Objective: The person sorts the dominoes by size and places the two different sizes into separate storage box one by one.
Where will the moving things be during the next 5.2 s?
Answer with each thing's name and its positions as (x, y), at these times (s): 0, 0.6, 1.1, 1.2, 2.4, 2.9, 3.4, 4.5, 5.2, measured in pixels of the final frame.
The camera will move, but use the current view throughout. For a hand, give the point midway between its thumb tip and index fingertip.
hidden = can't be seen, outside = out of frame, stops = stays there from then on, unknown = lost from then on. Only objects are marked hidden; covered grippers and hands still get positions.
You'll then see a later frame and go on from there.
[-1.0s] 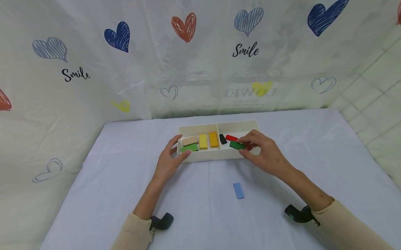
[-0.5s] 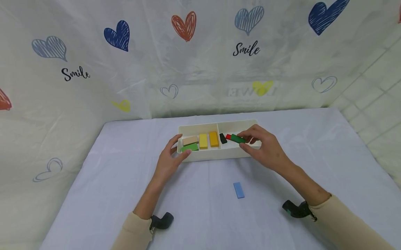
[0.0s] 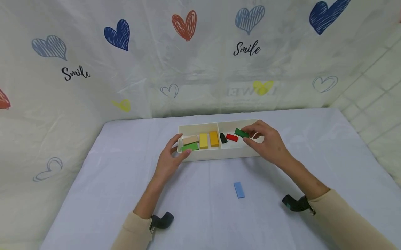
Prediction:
right hand: (249, 136) (249, 131) (249, 128) (249, 128) (251, 124) (250, 126) (247, 132) (240, 151) (238, 161)

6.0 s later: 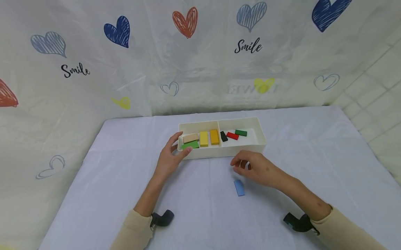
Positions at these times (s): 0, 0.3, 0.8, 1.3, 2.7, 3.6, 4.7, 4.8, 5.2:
small light blue domino: (239, 187) (239, 187) (239, 187) (239, 187) (239, 186) (237, 168) (238, 152) (238, 150) (240, 144)
right hand: (239, 170) (240, 173) (240, 179) (239, 188) (243, 188) (241, 171) (242, 155) (242, 154) (243, 147)

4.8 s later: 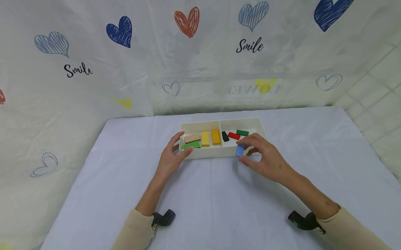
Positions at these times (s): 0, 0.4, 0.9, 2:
small light blue domino: (240, 150) (241, 144) (243, 136) (247, 133)
right hand: (244, 153) (245, 147) (245, 138) (250, 135)

